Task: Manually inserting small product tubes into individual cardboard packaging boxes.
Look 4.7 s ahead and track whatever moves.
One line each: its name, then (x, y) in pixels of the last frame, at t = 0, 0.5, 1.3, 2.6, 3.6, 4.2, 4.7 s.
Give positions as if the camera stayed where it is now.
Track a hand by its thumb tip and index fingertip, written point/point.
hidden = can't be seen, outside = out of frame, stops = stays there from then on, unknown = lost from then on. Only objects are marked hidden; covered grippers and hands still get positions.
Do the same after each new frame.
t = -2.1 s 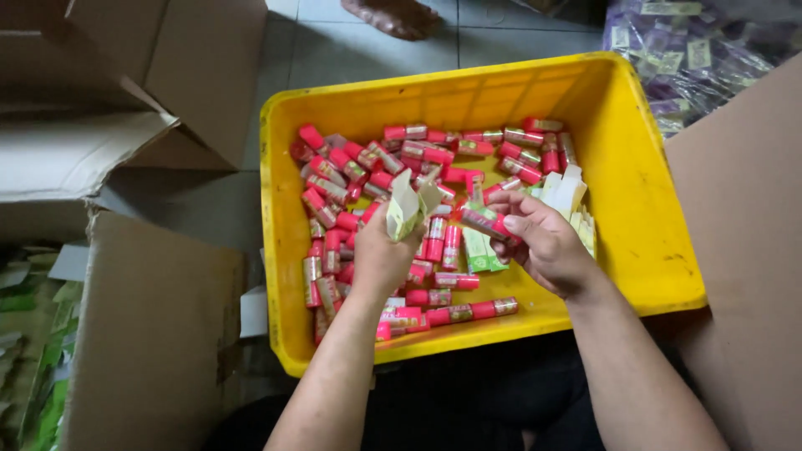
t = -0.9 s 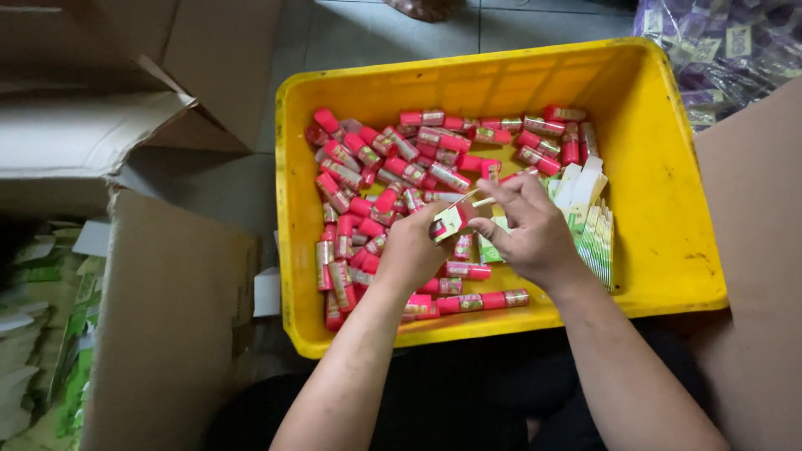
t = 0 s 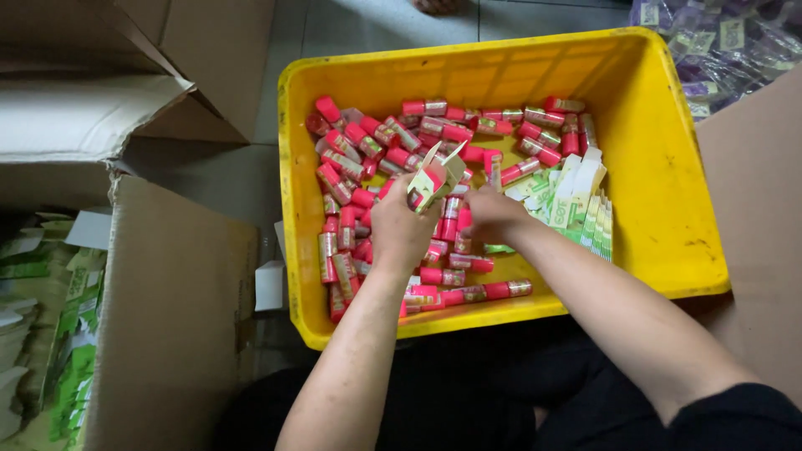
small green and cream carton: (424, 188) (437, 194) (456, 207) (440, 199) (447, 206) (451, 206) (444, 202)
small green and cream carton: (447, 172) (465, 177) (490, 197) (479, 214) (478, 212) (483, 211) (491, 199)
pink-capped tube: (432, 179) (445, 186) (464, 203) (438, 192) (447, 200) (451, 200) (444, 194)
pink-capped tube: (464, 228) (531, 188) (521, 181) hidden hidden hidden hidden
left hand: (442, 200)/(423, 176) (457, 209)/(442, 182) (473, 229)/(463, 198) (481, 225)/(464, 202) (479, 235)/(460, 217) (482, 239)/(466, 217) (484, 223)/(465, 210)
right hand: (461, 237)/(469, 209) (512, 223)/(525, 185) (535, 196)/(526, 159) (474, 221)/(470, 200) (483, 207)/(483, 201) (490, 221)/(488, 212) (501, 198)/(495, 187)

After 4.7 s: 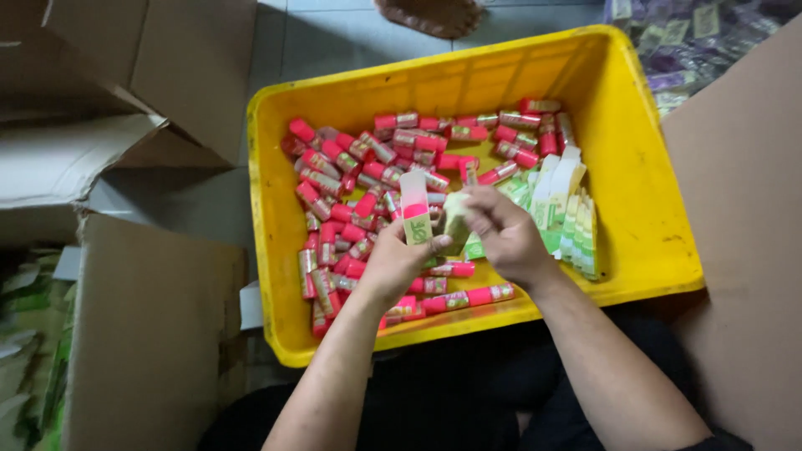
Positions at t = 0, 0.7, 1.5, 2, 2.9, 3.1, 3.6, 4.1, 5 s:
small green and cream carton: (416, 218) (441, 252) (436, 240) (433, 239) (472, 252) (497, 282) outside outside (742, 184)
pink-capped tube: (415, 210) (445, 238) hidden hidden hidden hidden hidden hidden hidden
left hand: (454, 239)/(439, 224) (428, 223)/(457, 239) (461, 276)/(455, 245) (465, 276)/(449, 245) (485, 275)/(480, 240) (484, 296)/(504, 247) outside outside outside
right hand: (468, 215)/(461, 203) (460, 230)/(435, 220) (442, 247)/(442, 234) (446, 247)/(433, 236) (456, 281)/(473, 215) (481, 317)/(491, 255) outside outside (750, 194)/(726, 174)

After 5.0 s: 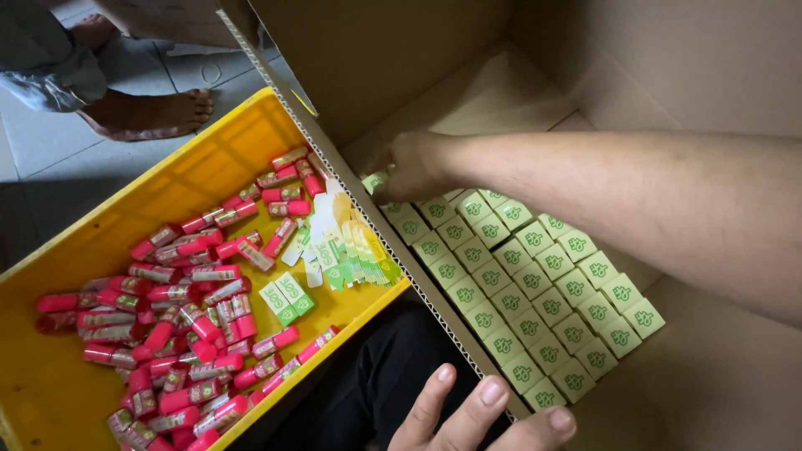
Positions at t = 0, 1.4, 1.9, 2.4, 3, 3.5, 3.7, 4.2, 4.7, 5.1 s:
small green and cream carton: (376, 184) hidden hidden hidden hidden hidden (296, 194) hidden hidden hidden
pair of closed green and cream cartons: (287, 298) (287, 298) (287, 298) (256, 318) outside (395, 322) (405, 3) hidden hidden hidden
left hand: (548, 398)/(571, 399) outside (177, 430)/(165, 398) (193, 433)/(173, 390) outside (347, 372)/(294, 297) (391, 291)/(203, 151) (438, 369)/(411, 300) (441, 380)/(415, 312) (450, 375)/(429, 314)

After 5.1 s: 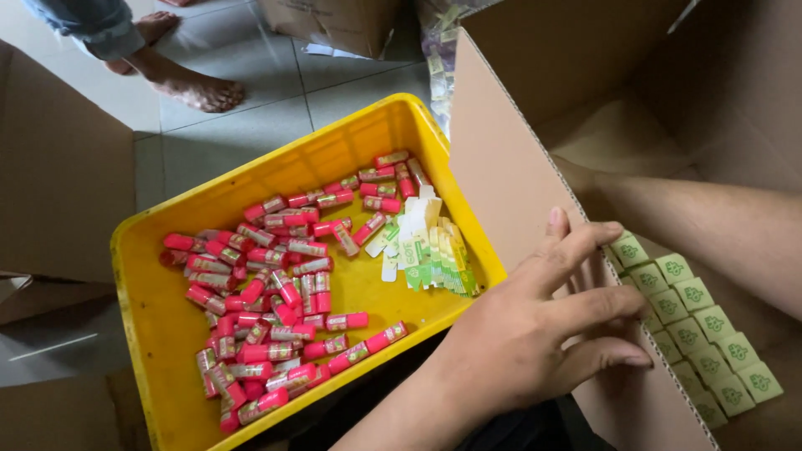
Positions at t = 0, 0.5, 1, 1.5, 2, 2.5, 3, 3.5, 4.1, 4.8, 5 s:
green and cream folding carton: hidden hidden hidden hidden hidden (442, 218) (270, 317) (284, 281) (260, 329) stops
green and cream folding carton: hidden hidden hidden hidden hidden hidden (227, 330) (216, 332) (201, 360) stops
flat green and cream carton blank: hidden hidden hidden hidden hidden hidden (229, 336) (218, 342) (214, 348) (209, 356) (207, 358)
left hand: (640, 356)/(635, 305) (598, 348)/(625, 302) (201, 353)/(184, 328) (253, 345)/(251, 321) (257, 349)/(256, 324) (259, 349)/(259, 323) (257, 367)/(228, 309) (241, 367)/(201, 321) (282, 361)/(228, 317) (271, 357)/(240, 321) (273, 356)/(243, 320)

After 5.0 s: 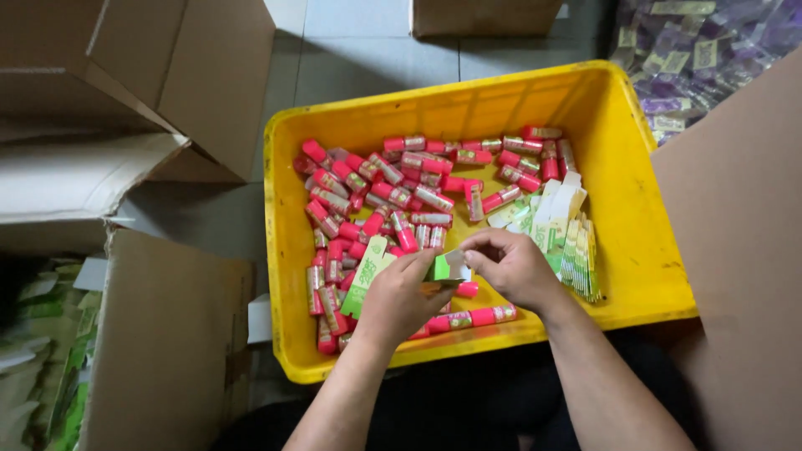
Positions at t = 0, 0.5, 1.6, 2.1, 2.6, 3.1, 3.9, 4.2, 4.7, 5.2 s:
green and cream folding carton: (449, 267) (444, 261) (452, 266) (443, 264) (434, 259) (445, 262) (430, 266) (431, 265) (445, 264) (430, 240)
left hand: (453, 292)/(439, 248) (441, 288)/(434, 246) (456, 280)/(460, 265) (445, 278)/(449, 272) (440, 276)/(434, 254) (448, 281)/(448, 246) (423, 274)/(434, 257) (424, 271)/(435, 258) (455, 283)/(452, 247) (444, 279)/(430, 242)
right hand: (469, 259)/(461, 249) (449, 272)/(445, 255) (460, 262)/(467, 252) (450, 264)/(450, 272) (443, 261)/(440, 257) (456, 264)/(439, 244) (442, 278)/(438, 245) (448, 274)/(441, 246) (462, 263)/(453, 236) (447, 256)/(442, 217)

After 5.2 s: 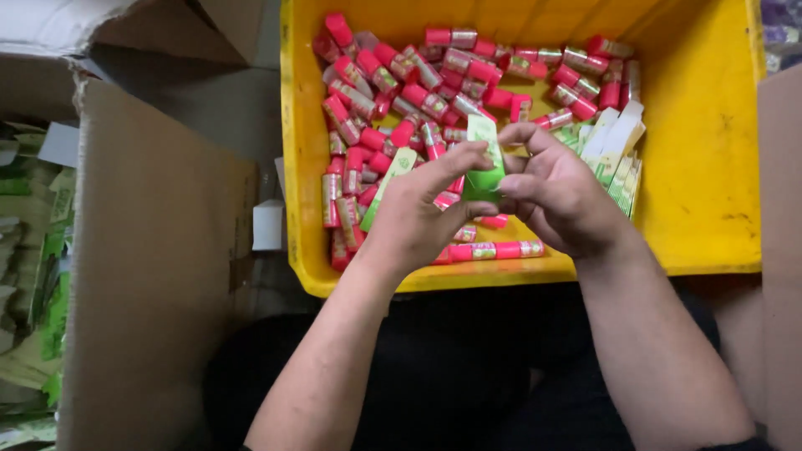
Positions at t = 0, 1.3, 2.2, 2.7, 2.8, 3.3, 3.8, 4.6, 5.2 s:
green and cream folding carton: (484, 163) (526, 149) stops
green and cream folding carton: (390, 185) (404, 179) (486, 186) (487, 200) (489, 202) (497, 202) (489, 200) (498, 204) (471, 181)
flat green and cream carton blank: hidden (416, 196) (404, 184) stops
left hand: (495, 211)/(490, 163) (396, 220)/(377, 187) (489, 234)/(475, 150) (483, 228)/(488, 163) (484, 228)/(487, 166) (499, 220)/(512, 207) (492, 212)/(497, 192) (498, 209)/(512, 189) (476, 206)/(471, 187)
right hand: (501, 184)/(500, 138) (505, 204)/(507, 168) (474, 232)/(471, 187) (488, 223)/(497, 184) (489, 222)/(497, 198) (513, 197)/(521, 174) (504, 210)/(508, 200) (500, 208)/(490, 165) (491, 210)/(489, 165)

